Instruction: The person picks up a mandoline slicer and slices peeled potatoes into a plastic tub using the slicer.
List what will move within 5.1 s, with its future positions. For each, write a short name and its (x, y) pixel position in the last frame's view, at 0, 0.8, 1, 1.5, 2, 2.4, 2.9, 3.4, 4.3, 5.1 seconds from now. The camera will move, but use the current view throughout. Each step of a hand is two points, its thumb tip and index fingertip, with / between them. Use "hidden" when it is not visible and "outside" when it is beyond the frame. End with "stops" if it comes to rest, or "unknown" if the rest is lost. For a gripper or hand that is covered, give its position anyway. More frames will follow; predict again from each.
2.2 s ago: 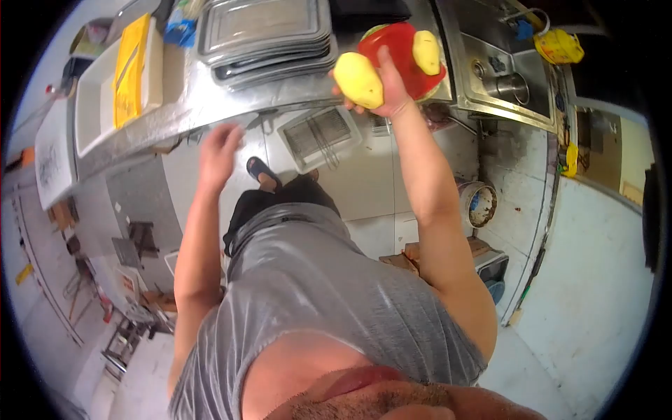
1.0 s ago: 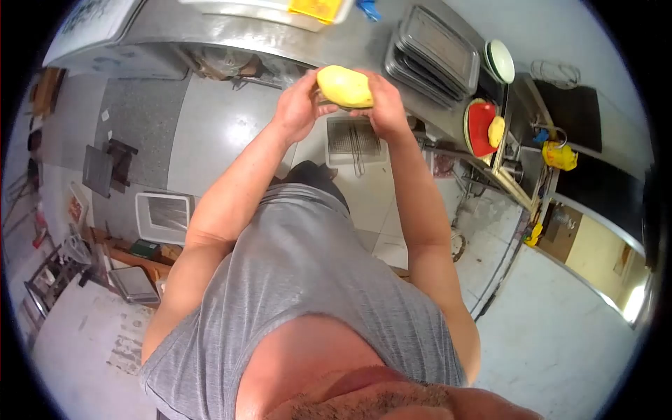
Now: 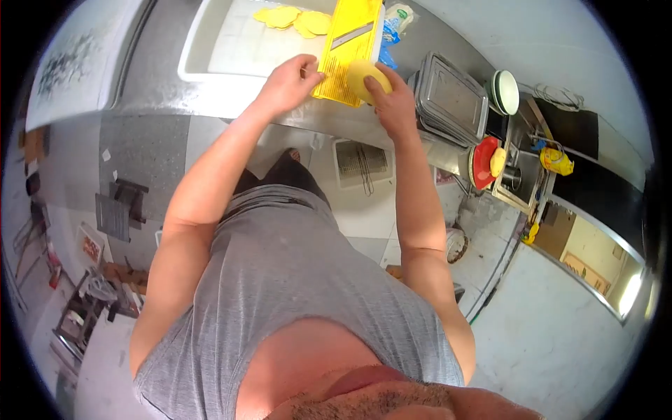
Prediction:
large peeled potato: (366, 81) (338, 56) (338, 53) outside (342, 38) (345, 42) (354, 0) (343, 32) (358, 5) (357, 23)
left hand: (322, 76)/(313, 63) (330, 71)/(336, 74) (327, 70)/(333, 74) (325, 73)/(329, 77) (327, 66)/(331, 71) stops
right hand: (364, 80)/(373, 71) (332, 49)/(356, 47) (329, 48)/(353, 47) outside (337, 33)/(358, 31) (339, 35)/(360, 33) outside (342, 23)/(354, 25) outside/(366, 1) (361, 9)/(369, 20)

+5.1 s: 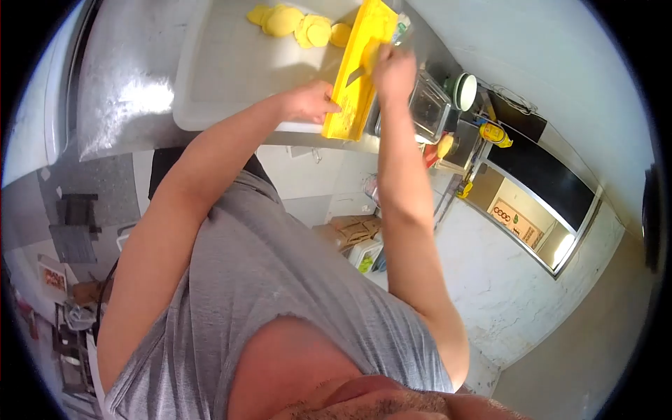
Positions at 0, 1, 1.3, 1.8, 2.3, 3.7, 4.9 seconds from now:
large peeled potato: (373, 57) (370, 66) (370, 71) (378, 37) (360, 96) stops
right hand: (384, 46)/(384, 53) (385, 60)/(382, 64) (380, 65)/(379, 69) (392, 26)/(388, 34) (372, 92)/(371, 92) (374, 83)/(371, 90) (373, 85)/(371, 89)

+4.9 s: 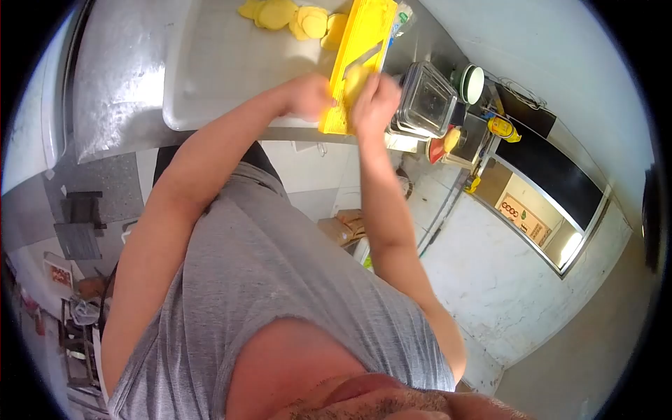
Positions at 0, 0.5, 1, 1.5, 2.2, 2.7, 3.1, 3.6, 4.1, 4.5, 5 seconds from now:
large peeled potato: (356, 84) (377, 24) (353, 110) (353, 112) (353, 111) (352, 111) (352, 110) (352, 111) (352, 110) (353, 106) (377, 22)
right hand: (371, 77)/(369, 81) (393, 10)/(390, 21) (366, 107)/(364, 106) (368, 108)/(365, 106) (366, 107)/(365, 105) (366, 107)/(365, 104) (366, 106)/(365, 104) (364, 107)/(364, 110) (362, 105)/(363, 110) (363, 99)/(364, 106) (391, 7)/(392, 19)

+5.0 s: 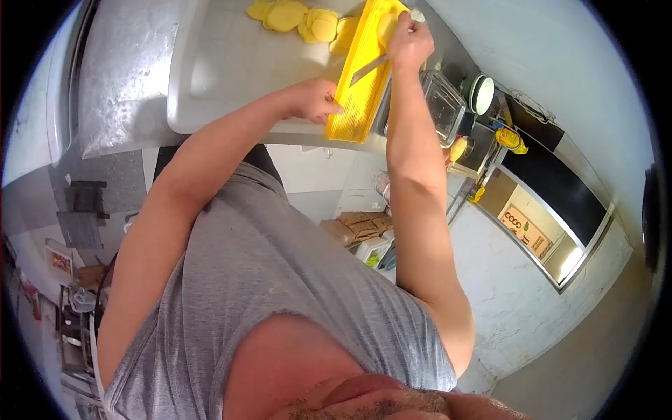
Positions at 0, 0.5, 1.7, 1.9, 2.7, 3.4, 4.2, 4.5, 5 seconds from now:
large peeled potato: (387, 29) (362, 112) (359, 113) (359, 110) (359, 104) (380, 47) (366, 83) (390, 28) (360, 114)
right hand: (402, 15)/(403, 27) (378, 108)/(376, 108) (371, 107)/(370, 111) (370, 105)/(370, 109) (370, 99)/(371, 107) (393, 30)/(395, 46) (382, 73)/(380, 84) (407, 15)/(405, 28) (375, 108)/(372, 112)

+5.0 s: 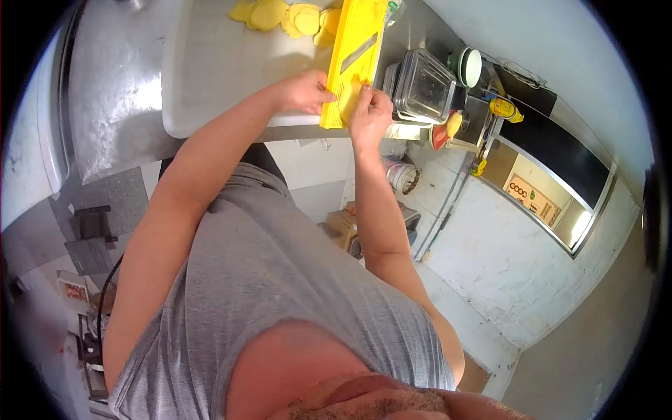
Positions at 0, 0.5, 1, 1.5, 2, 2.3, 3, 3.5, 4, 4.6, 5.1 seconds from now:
large peeled potato: (352, 100) (349, 101) (356, 72) (357, 65) (349, 100) (348, 97) (365, 19) (349, 98) (349, 96) (351, 86) (369, 15)
right hand: (365, 92)/(363, 97) (360, 97)/(359, 97) (372, 57)/(366, 65) (375, 53)/(366, 61) (361, 94)/(358, 96) (358, 92)/(356, 94) outside/(379, 5) (362, 94)/(359, 93) (359, 91)/(356, 90) (362, 82)/(357, 82) outside/(376, 7)

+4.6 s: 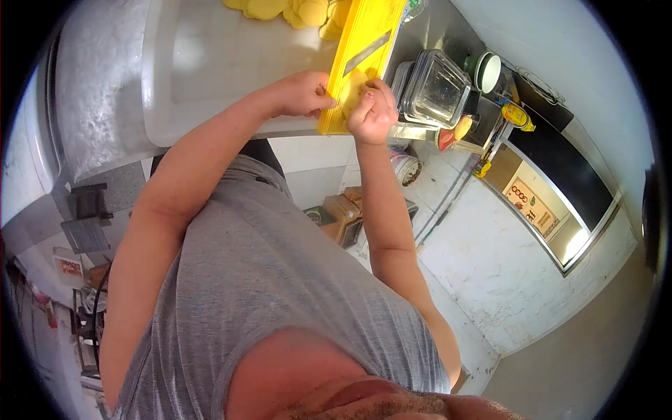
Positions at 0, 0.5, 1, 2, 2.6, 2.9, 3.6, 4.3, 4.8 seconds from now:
large peeled potato: (355, 90) (384, 12) (360, 95) (354, 98) (361, 80) (380, 10) (354, 100) (353, 101) (362, 71)
right hand: (367, 90)/(362, 88) outside/(394, 3) (408, 103)/(397, 96) (360, 89)/(364, 97) (367, 69)/(370, 78) outside (388, 97)/(386, 96) (358, 94)/(362, 98) (369, 62)/(372, 66)

